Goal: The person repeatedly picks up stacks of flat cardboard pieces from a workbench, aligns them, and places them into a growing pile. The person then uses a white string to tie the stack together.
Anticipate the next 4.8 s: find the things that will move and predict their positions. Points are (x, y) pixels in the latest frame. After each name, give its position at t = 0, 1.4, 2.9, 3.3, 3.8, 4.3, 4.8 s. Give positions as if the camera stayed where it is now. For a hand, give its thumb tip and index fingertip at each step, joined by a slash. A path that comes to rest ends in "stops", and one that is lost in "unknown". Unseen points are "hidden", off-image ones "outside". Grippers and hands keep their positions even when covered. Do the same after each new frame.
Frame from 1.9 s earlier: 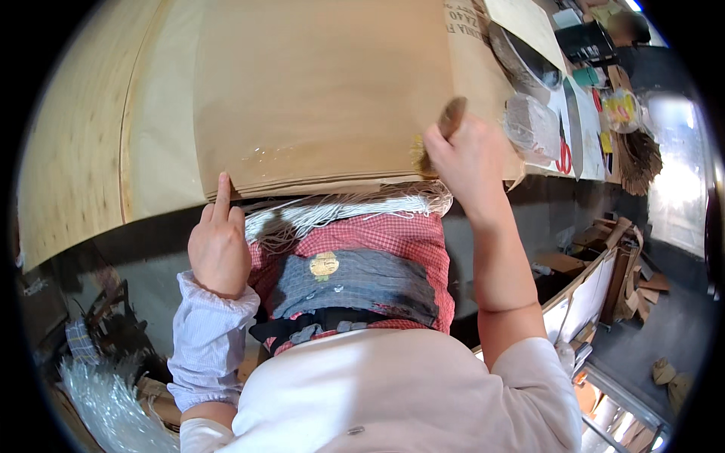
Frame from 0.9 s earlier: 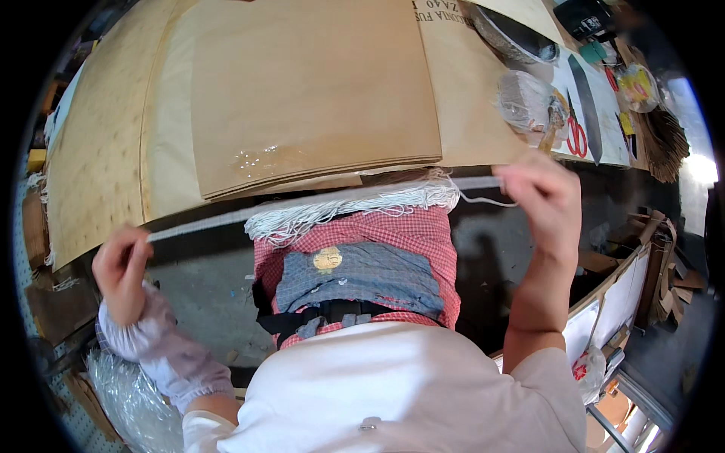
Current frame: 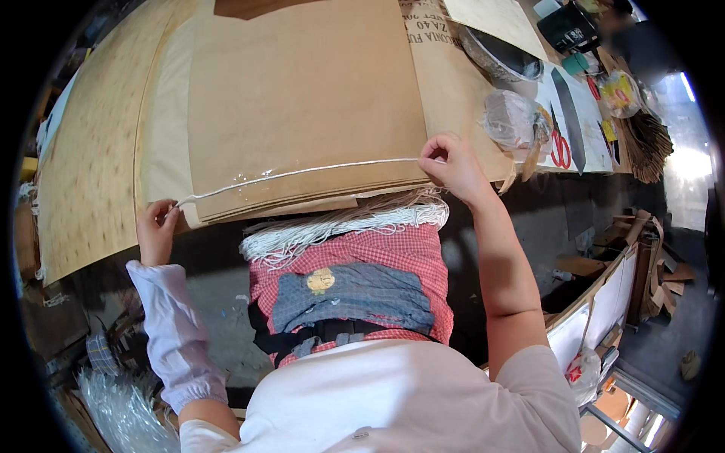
wooden-handled glue brush: (538, 138) (538, 138) (538, 138) (538, 138) (566, 147) (552, 63) (522, 77)
brown paper bag: (304, 102) (295, 104) (105, 150) (118, 149) (141, 128) stops
white string: (300, 171) (160, 216) (180, 195) (175, 212) stops
white string: hidden hidden hidden hidden hidden (303, 243) (314, 260)
left hand: (173, 209)/(170, 202) (224, 190)/(214, 175) (77, 238)/(79, 242) (144, 237)/(132, 227) (306, 262)/(307, 250) (282, 259)/(282, 255) (285, 282)/(284, 282)
right hand: (425, 163)/(429, 158) (385, 145)/(392, 121) (174, 186)/(173, 179) (437, 188)/(431, 164) (573, 139)/(581, 141) (562, 49)/(566, 67) (545, 69)/(549, 66)

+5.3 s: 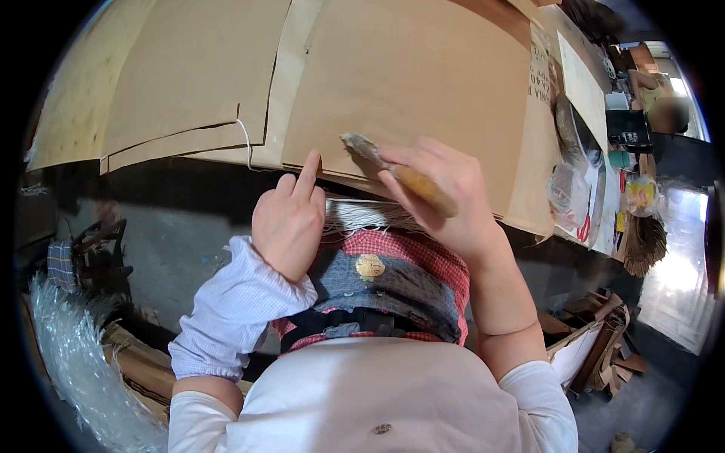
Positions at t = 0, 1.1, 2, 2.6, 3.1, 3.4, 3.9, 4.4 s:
wooden-handled glue brush: (397, 172) (608, 201) (581, 210) stops
white string: (353, 202) (337, 202) (416, 166) (380, 160) (407, 168) (400, 167) (329, 152) (270, 154)
left hand: (309, 209)/(307, 203) (298, 208)/(295, 209) (231, 132)/(230, 136) (215, 135)/(208, 130) (275, 140)/(279, 125) (265, 147)/(279, 127) (318, 166)/(315, 151) (374, 211)/(386, 148)
right hand: (392, 175)/(392, 158) (607, 208)/(611, 200) (529, 213)/(529, 209) (490, 200)/(497, 197) (493, 211)/(505, 206) (483, 202)/(499, 202) (484, 188)/(484, 188) (393, 204)/(430, 155)

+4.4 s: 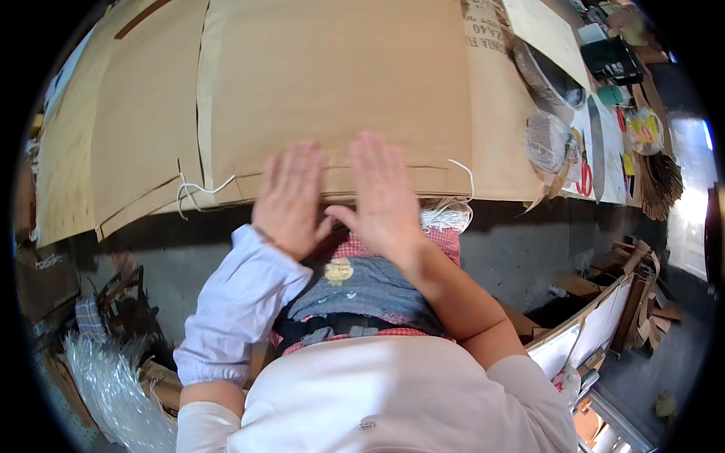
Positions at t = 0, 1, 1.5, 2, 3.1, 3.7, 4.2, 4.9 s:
wooden-handled glue brush: (568, 161) (568, 161) (568, 161) (568, 161) (357, 200) (446, 166) (334, 190) (581, 146)
brown paper bag: (338, 91) (345, 75) (98, 70) (151, 99) (134, 138) stops
white string: (215, 188) (212, 109) (215, 76) (192, 191) stops
left hand: (327, 214)/(316, 151) (236, 179)/(225, 170) (54, 176)/(61, 183) (90, 203)/(85, 211) (277, 256)/(276, 254) (258, 228)/(257, 223) (257, 226)/(254, 222) (258, 229)/(255, 230)
right hand: (343, 203)/(366, 143) (498, 194)/(496, 165) (210, 61)/(199, 57) (200, 230)/(206, 198) (353, 190)/(355, 191) (446, 150)/(452, 161) (310, 187)/(319, 180) (600, 153)/(591, 140)

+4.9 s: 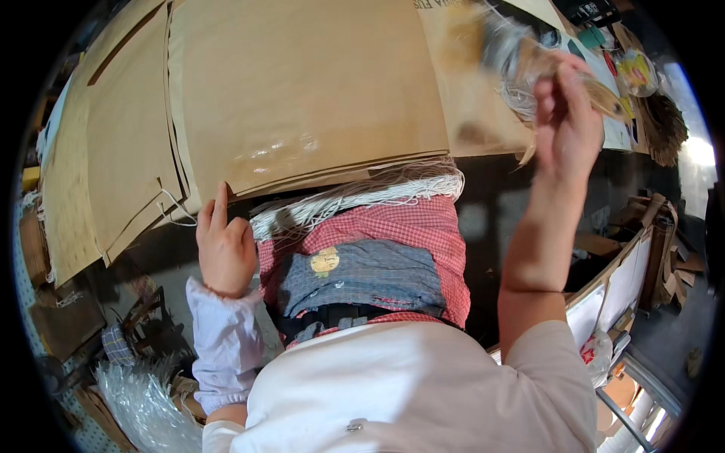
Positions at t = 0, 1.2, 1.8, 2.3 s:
wooden-handled glue brush: (538, 66) (532, 85) stops
white string: hidden (294, 150) (323, 147) (170, 205)
left hand: (243, 228)/(240, 229) (170, 198)/(169, 200) (233, 200)/(237, 176) (231, 174)/(222, 175)
right hand: (564, 71)/(551, 60) (428, 128)/(433, 127) (424, 133)/(439, 128) (402, 121)/(408, 120)

